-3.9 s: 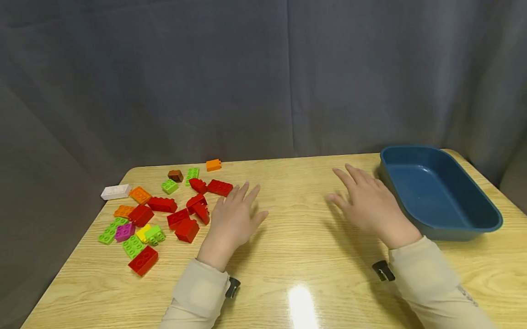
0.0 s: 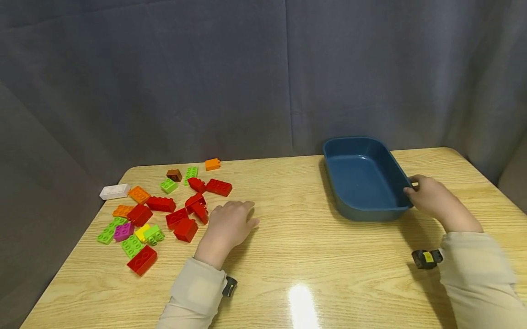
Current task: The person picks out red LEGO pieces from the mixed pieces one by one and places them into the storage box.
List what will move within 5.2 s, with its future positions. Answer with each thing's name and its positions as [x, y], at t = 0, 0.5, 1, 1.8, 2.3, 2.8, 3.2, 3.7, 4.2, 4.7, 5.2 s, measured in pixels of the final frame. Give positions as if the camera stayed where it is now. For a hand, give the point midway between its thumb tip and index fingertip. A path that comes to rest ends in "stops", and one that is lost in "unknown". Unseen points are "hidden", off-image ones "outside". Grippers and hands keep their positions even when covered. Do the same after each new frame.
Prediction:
blue plastic storage box: hidden [342, 182] [318, 181] [295, 184] stops
left hand: [258, 210] [258, 210] [258, 209] [255, 209] [252, 208] [247, 203] [241, 204] [205, 210] [166, 228] [157, 253] [160, 252]

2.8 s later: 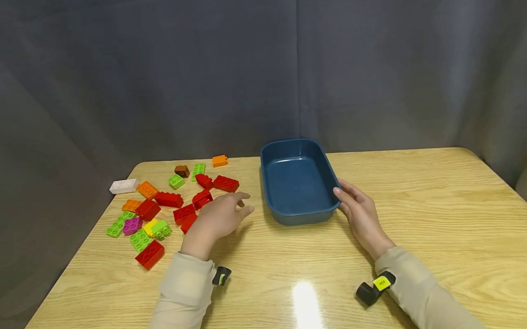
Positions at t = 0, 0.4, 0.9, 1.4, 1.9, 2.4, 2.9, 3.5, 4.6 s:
red rectangular LEGO brick: [151, 255] [151, 255] [151, 255] [151, 255] [151, 255] [154, 253] [160, 250] [233, 236] [298, 206]
left hand: [254, 201] [248, 201] [212, 206] [173, 224] [165, 247] [168, 247] [176, 243] [239, 232] [301, 205]

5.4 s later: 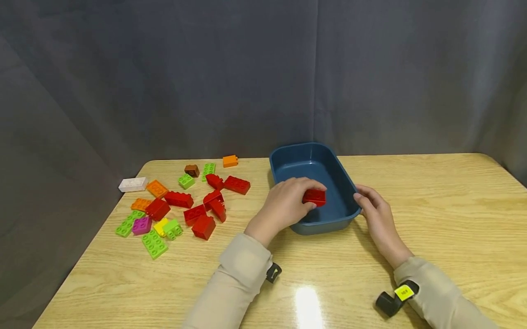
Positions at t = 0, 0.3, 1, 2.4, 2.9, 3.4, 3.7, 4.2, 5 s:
red rectangular LEGO brick: [315, 196] [312, 200] [309, 206] stops
long red LEGO brick: [236, 185] [236, 185] [236, 185] hidden hidden [250, 193] [252, 193] [255, 183] [269, 172]
left hand: [320, 197] [316, 198] [312, 189] [258, 184] [254, 186] [253, 190] [255, 191] [259, 180] [274, 168]

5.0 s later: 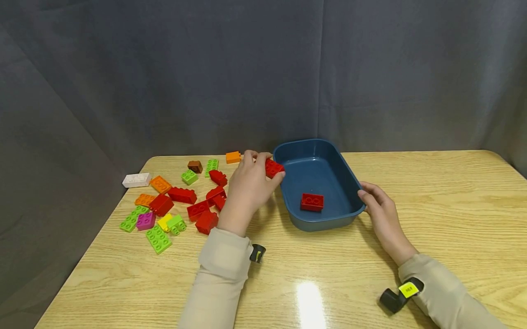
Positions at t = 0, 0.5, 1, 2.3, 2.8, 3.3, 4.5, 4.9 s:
long red LEGO brick: [273, 168] [299, 182] [303, 196] [296, 202] stops
left hand: [277, 165] [302, 178] [306, 193] [307, 186] [299, 178] [301, 182] [260, 209] [228, 213]

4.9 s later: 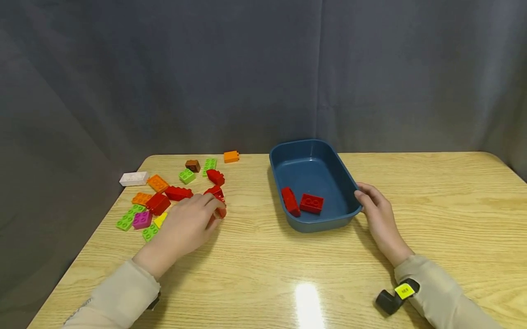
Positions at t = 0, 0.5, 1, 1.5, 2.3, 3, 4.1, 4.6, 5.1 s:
tall square red LEGO brick: hidden [207, 221] [209, 222] [212, 220] [235, 191] [273, 182] [295, 188] [299, 190] [300, 179]
left hand: [225, 213] [217, 218] [215, 217] [221, 218] [246, 190] [280, 182] [299, 185] [300, 188] [294, 183]

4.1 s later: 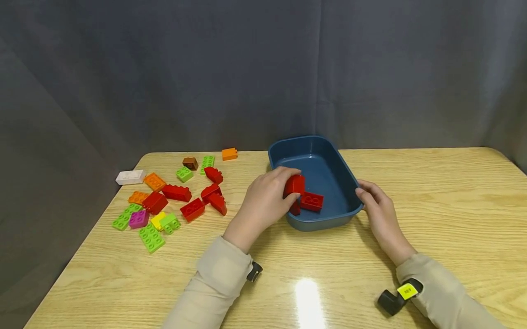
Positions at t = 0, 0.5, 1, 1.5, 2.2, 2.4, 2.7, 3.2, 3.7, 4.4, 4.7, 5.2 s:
tall square red LEGO brick: [295, 186] [298, 188] [300, 176] stops
narrow red LEGO brick: [218, 204] [218, 204] [218, 204] [218, 204] [218, 204] [218, 204] [222, 204] [231, 202] [235, 195] [249, 184] [257, 179] [275, 182]
left hand: [299, 183] [300, 185] [293, 181] [276, 178] [235, 188] [230, 195] [227, 203] [237, 200] [239, 195] [254, 184] [263, 180] [281, 182]

